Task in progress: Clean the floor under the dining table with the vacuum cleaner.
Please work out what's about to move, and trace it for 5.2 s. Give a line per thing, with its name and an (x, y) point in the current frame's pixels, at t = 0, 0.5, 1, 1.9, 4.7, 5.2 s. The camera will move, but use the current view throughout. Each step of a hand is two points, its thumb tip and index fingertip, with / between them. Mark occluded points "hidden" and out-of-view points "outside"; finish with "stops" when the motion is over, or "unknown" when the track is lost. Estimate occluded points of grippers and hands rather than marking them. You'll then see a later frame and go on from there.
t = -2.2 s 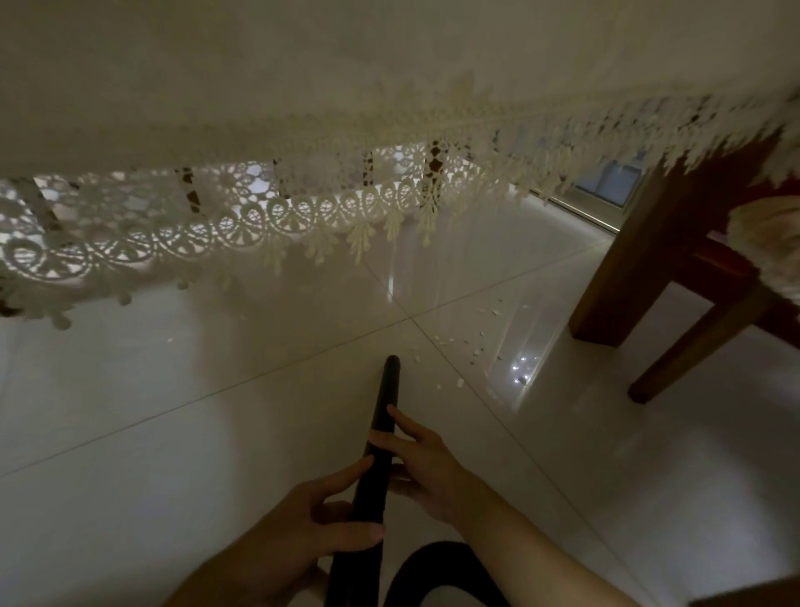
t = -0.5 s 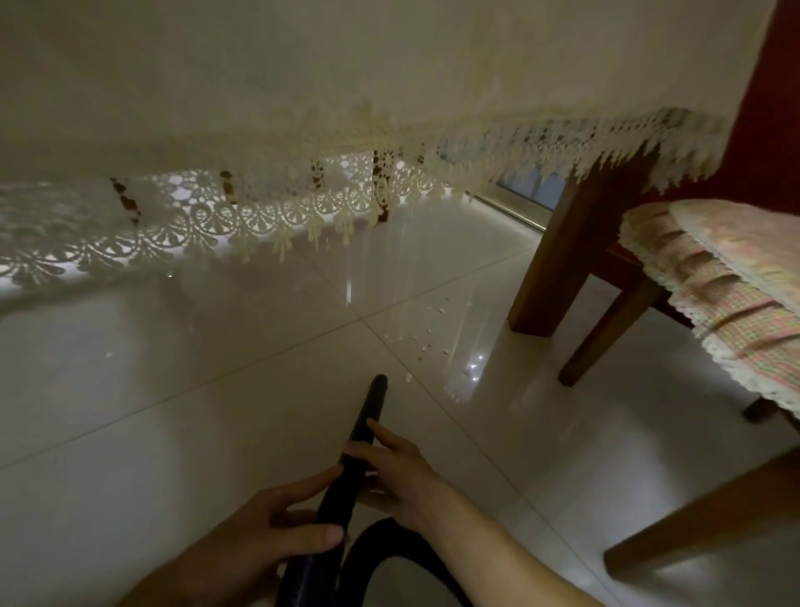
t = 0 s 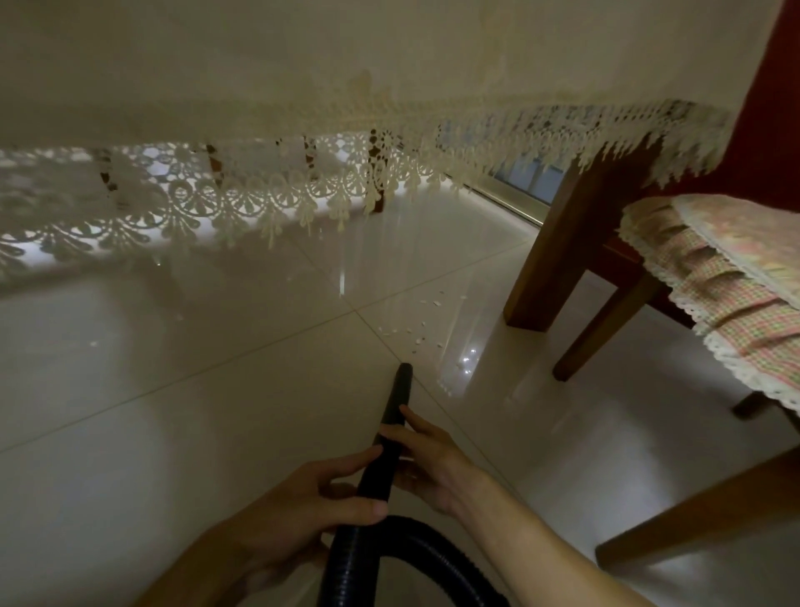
black vacuum wand with hose: (379, 468) (403, 418) (428, 403) (362, 380) (406, 354) (418, 394)
left hand: (390, 515)/(387, 448) (412, 462)/(407, 411) (435, 443)/(436, 396) (370, 411)/(375, 368) (412, 380)/(418, 350) unknown
right hand: (374, 434)/(393, 406) (396, 398)/(409, 376) (422, 392)/(431, 368) (356, 366)/(368, 347) (397, 344)/(411, 333) (411, 388)/(430, 372)

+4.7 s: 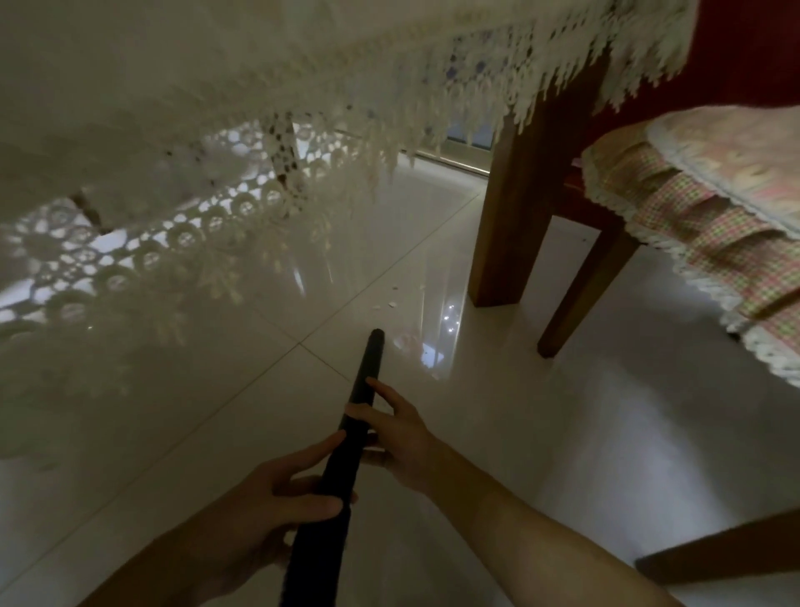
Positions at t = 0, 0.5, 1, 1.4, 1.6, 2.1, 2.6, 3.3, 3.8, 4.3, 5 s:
black vacuum wand with hose: (350, 438) (384, 471) (405, 465) (385, 412) (389, 403) (352, 362) (366, 347) (413, 344) (408, 367) (417, 346) (394, 330)
right hand: (340, 414)/(359, 381) (371, 475)/(393, 428) (391, 457)/(411, 414) (375, 392)/(391, 363) (380, 385)/(393, 357) (342, 354)/(363, 333) (357, 339)/(376, 321) (406, 331)/(419, 313) (396, 366)/(413, 341) (400, 349)/(418, 328) (388, 319)/(399, 302)

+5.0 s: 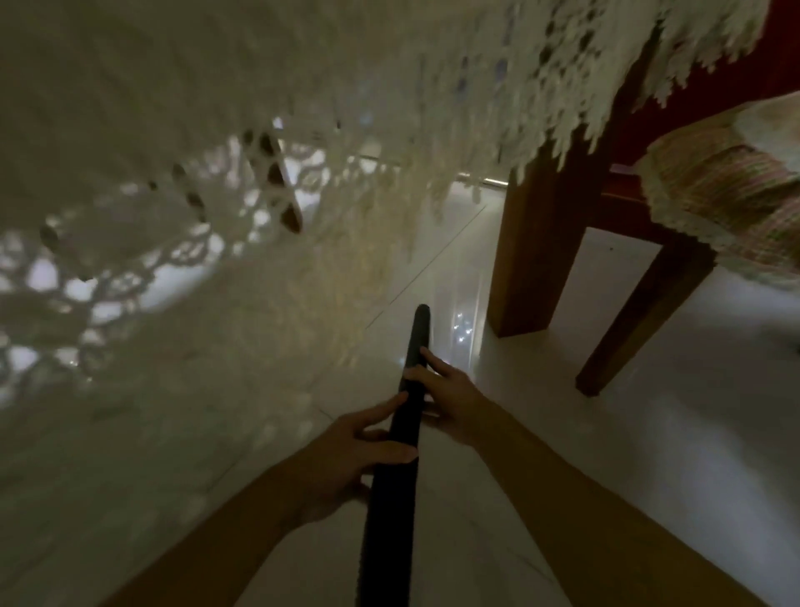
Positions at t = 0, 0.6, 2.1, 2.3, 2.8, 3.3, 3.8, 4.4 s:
black vacuum wand with hose: (410, 390) (401, 406) outside outside hidden hidden hidden hidden
left hand: (414, 458)/(411, 396) (409, 488)/(401, 416) outside unknown
right hand: (402, 375)/(413, 349) (389, 394)/(402, 364) outside outside unknown

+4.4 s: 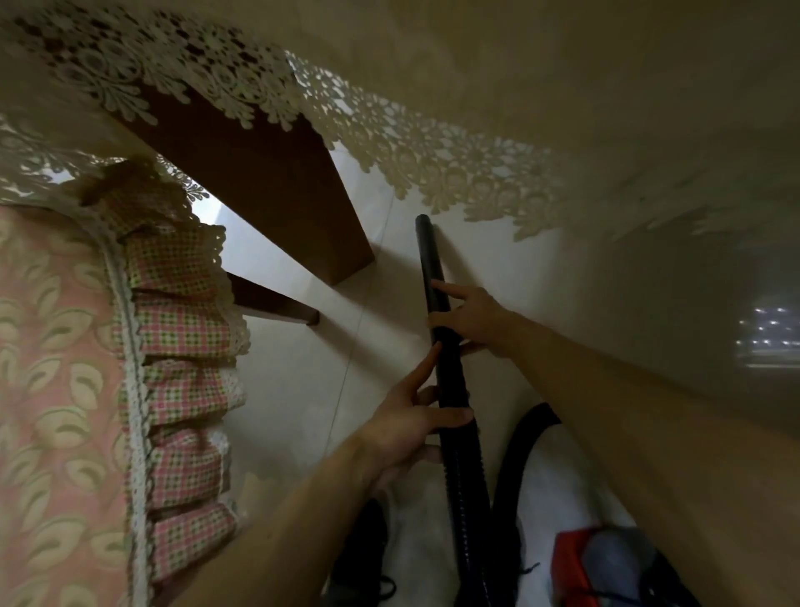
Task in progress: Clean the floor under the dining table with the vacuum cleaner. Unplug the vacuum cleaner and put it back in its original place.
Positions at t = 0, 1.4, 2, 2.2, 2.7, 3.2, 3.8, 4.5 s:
black vacuum wand with hose: (440, 313) outside outside outside outside outside outside outside
left hand: (472, 421)/(445, 345) outside outside outside outside outside outside outside
right hand: (426, 320)/(429, 281) outside outside outside outside outside outside outside

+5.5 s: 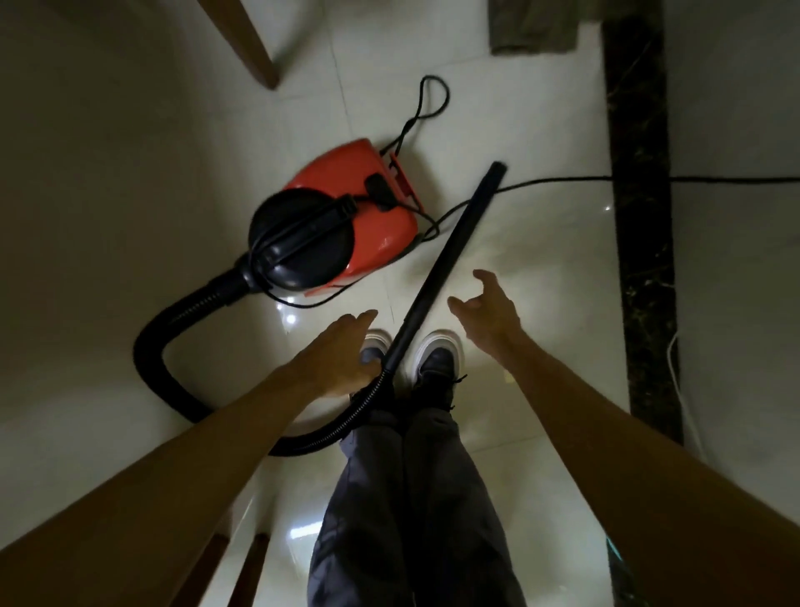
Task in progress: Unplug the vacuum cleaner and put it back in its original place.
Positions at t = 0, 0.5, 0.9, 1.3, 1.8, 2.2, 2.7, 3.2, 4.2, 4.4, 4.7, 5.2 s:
black power plug with cord: outside outside outside outside outside outside outside outside (703, 220) (723, 183) (723, 59) outside
left hand: (380, 359)/(376, 304) (503, 313)/(509, 230) (681, 266)/(679, 187) outside outside outside (783, 209)/(789, 201) (793, 211)/(796, 211) (572, 249)/(605, 250) (588, 242)/(599, 242) (586, 184)/(593, 175) (515, 133)/(514, 99)
right hand: (450, 297)/(474, 272) (683, 291)/(734, 246) outside outside outside outside outside outside (697, 210)/(675, 220) (733, 165)/(697, 183) (732, 36)/(705, 57) outside

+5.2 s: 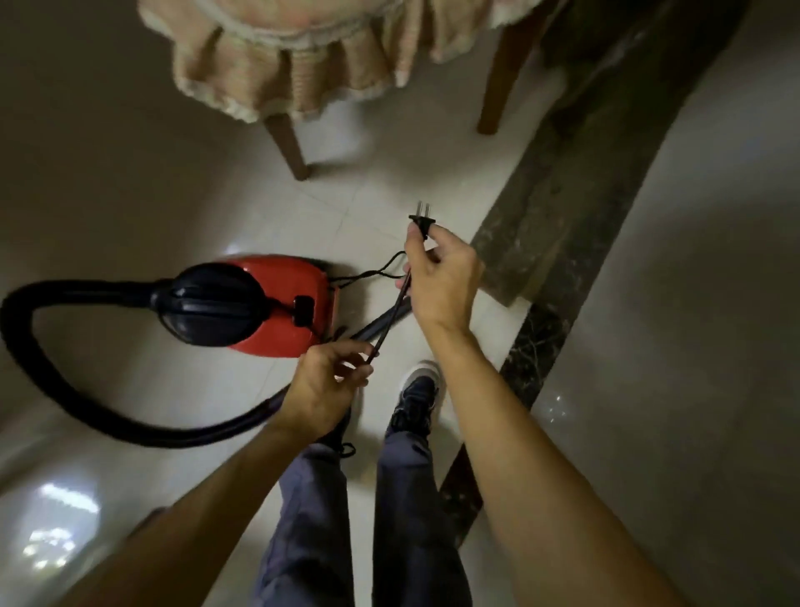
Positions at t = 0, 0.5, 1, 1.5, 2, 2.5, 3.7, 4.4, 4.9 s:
black vacuum wand with hose: (362, 337) (362, 337) (362, 337) (362, 337) (348, 343) (362, 334) (294, 485) outside hidden
red and black canister vacuum cleaner: (248, 304) (248, 304) (248, 304) (248, 304) (247, 296) (249, 288) (76, 503) hidden hidden
black power plug with cord: (421, 225) (103, 249) (101, 298) (116, 316) hidden hidden hidden hidden hidden
left hand: (368, 369)/(375, 353) (238, 364)/(226, 352) (251, 318)/(238, 322) (243, 318)/(236, 331) (250, 391)/(258, 407) (260, 403)/(266, 422) outside unknown
right hand: (414, 227)/(405, 233) (105, 253)/(122, 258) (100, 300)/(114, 301) (118, 316)/(135, 303) (195, 332)/(177, 292) (186, 320)/(183, 289) outside unknown

